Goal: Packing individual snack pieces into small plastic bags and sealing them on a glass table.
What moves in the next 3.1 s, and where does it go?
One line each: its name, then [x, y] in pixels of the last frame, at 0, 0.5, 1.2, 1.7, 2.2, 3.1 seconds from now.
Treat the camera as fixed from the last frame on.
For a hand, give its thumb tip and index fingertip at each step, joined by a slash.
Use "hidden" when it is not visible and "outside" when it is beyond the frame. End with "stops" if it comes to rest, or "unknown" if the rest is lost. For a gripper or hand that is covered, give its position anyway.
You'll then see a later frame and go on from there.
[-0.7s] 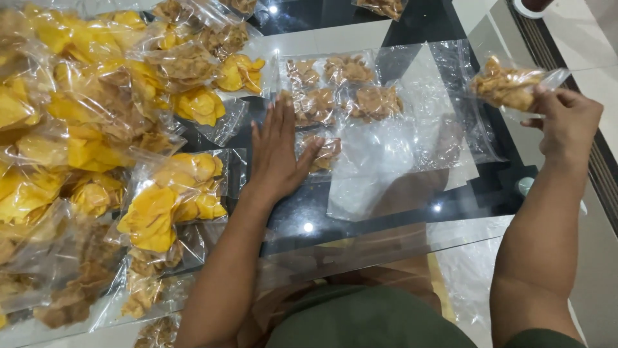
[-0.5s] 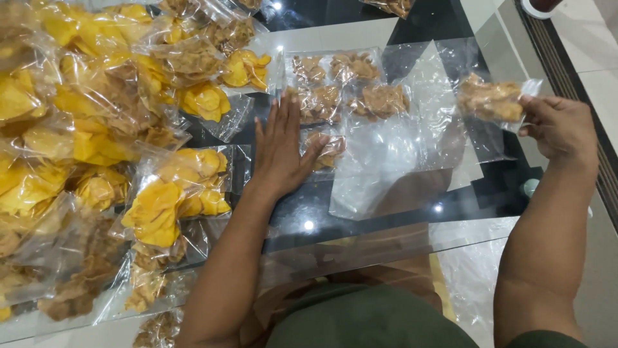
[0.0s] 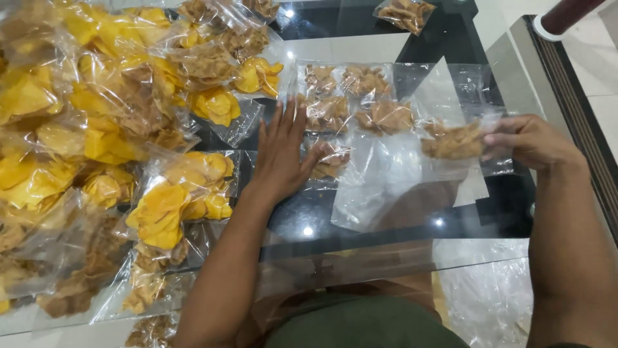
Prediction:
small clear bag of brown snack chips: [457, 140] [408, 159] [383, 165] [388, 168] stops
left hand: [326, 144]/[303, 101] [358, 173]/[342, 124] [374, 186]/[359, 128] [389, 203]/[387, 147] [423, 189]/[406, 129] [377, 178]/[361, 149]
right hand: [485, 139]/[479, 138] [444, 161]/[443, 161] [417, 168]/[420, 178] [428, 147]/[420, 131] [422, 145]/[406, 131] [470, 46]/[478, 31]

